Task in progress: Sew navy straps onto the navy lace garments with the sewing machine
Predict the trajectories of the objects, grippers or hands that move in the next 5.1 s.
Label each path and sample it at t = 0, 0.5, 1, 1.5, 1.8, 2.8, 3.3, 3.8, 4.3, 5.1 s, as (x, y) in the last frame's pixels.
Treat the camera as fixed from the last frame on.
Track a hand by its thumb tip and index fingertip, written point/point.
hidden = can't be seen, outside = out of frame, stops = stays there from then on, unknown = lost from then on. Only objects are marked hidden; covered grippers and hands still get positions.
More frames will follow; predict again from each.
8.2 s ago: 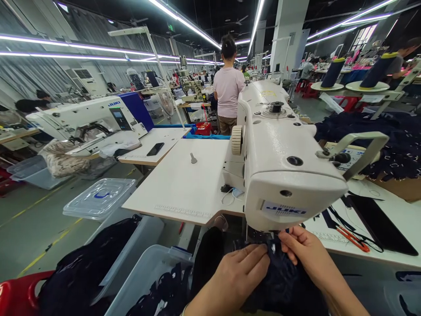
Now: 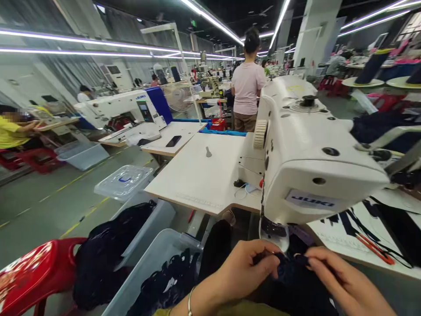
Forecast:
navy lace garment: (289, 285) (293, 294) (292, 299) (298, 299) (301, 297) (293, 291) (297, 294) (297, 294) (296, 297) (287, 281)
navy strap with slider: (299, 260) (288, 261) (289, 266) (294, 268) (302, 260) (317, 263) (307, 249) (308, 254) (325, 276) (302, 236)
left hand: (278, 259)/(282, 263) (279, 266)/(280, 267) (281, 277)/(286, 286) (281, 287)/(288, 292) (292, 292)/(286, 278) (287, 268)/(284, 269) (292, 269)/(282, 266) (288, 268)/(278, 268) (293, 272)/(277, 278) (283, 273)/(270, 243)

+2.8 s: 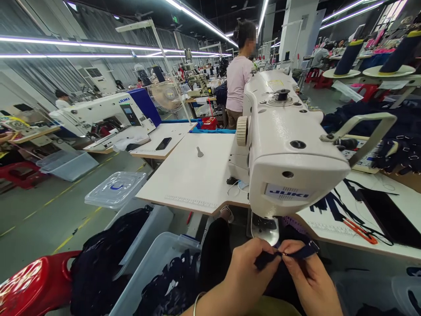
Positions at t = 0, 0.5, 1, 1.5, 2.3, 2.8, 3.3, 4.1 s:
navy lace garment: (282, 281) (285, 283) (284, 284) (284, 287) (277, 272) (280, 266) (285, 261) (284, 259)
navy strap with slider: (303, 251) (293, 239) (294, 244) (309, 263) (290, 227) (275, 223) hidden hidden
left hand: (276, 259)/(272, 261) (279, 260)/(270, 259) (276, 259)/(267, 261) (280, 263)/(265, 270) (270, 265)/(258, 237) (266, 255)/(276, 244) (269, 246)/(274, 233) (272, 246)/(270, 226)
right hand: (286, 254)/(284, 255) (287, 246)/(283, 252) (280, 254)/(280, 249) (285, 263)/(292, 272) (276, 231)/(277, 231) (274, 223)/(273, 217) (275, 210)/(269, 206) (269, 205)/(270, 209)

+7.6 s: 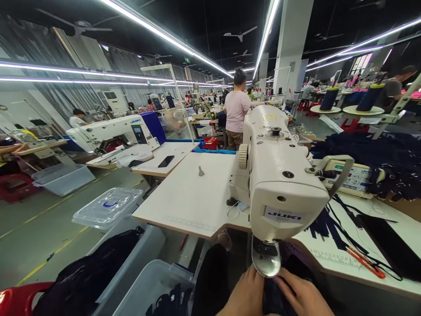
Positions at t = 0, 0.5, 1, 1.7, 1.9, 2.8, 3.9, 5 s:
navy lace garment: (275, 297) (272, 292) (283, 287) (285, 287) (285, 287) (286, 280) (283, 285) (277, 268)
left hand: outside/(270, 281) (261, 264)/(271, 255) (265, 267)/(271, 252) (266, 265)/(269, 248) (266, 265)/(269, 248) (283, 286)/(273, 249) (272, 274)/(271, 252) unknown
right hand: (275, 285)/(266, 281) (273, 255)/(272, 255) (278, 238)/(282, 248) (277, 237)/(278, 250) (277, 236)/(272, 241) (279, 237)/(278, 246) (279, 240)/(281, 244) (281, 241)/(279, 253)

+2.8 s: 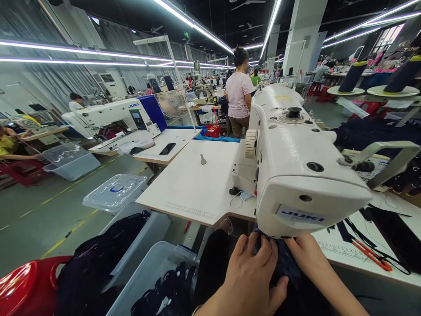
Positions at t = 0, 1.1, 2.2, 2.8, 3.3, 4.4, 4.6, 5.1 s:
navy lace garment: (289, 272) (286, 276) (279, 258) (301, 267) (281, 281) (272, 291) (271, 293) (267, 290)
navy strap with slider: hidden hidden hidden hidden hidden (305, 238) (304, 236) (287, 240)
left hand: (288, 279)/(278, 242) (275, 266)/(275, 244) unknown
right hand: (283, 228)/(282, 236) (283, 231)/(284, 235) (285, 232)/(282, 243) (321, 239)/(306, 242) (325, 222)/(317, 225) (297, 241)/(294, 241) (294, 237)/(290, 238) (280, 238)/(280, 229)

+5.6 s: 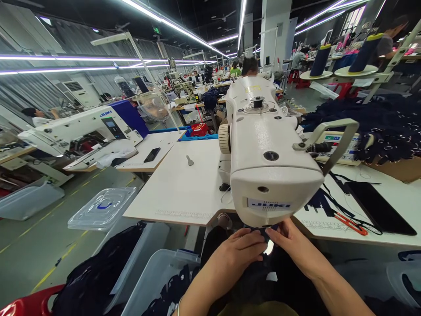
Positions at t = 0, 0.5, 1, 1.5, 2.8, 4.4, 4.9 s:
navy lace garment: (257, 281) (259, 282) (267, 279) (277, 275) (276, 266) (276, 251) (273, 253)
left hand: (263, 256)/(271, 248) (264, 257)/(269, 247) (270, 258)/(267, 240) (271, 252)/(267, 233) (273, 261)/(265, 236) (269, 248)/(264, 231) (272, 246)/(275, 233)
right hand: (266, 225)/(265, 212) (271, 220)/(268, 216) (267, 216)/(262, 214) (264, 212)/(262, 210) (262, 212)/(263, 216) (271, 236)/(271, 247) unknown

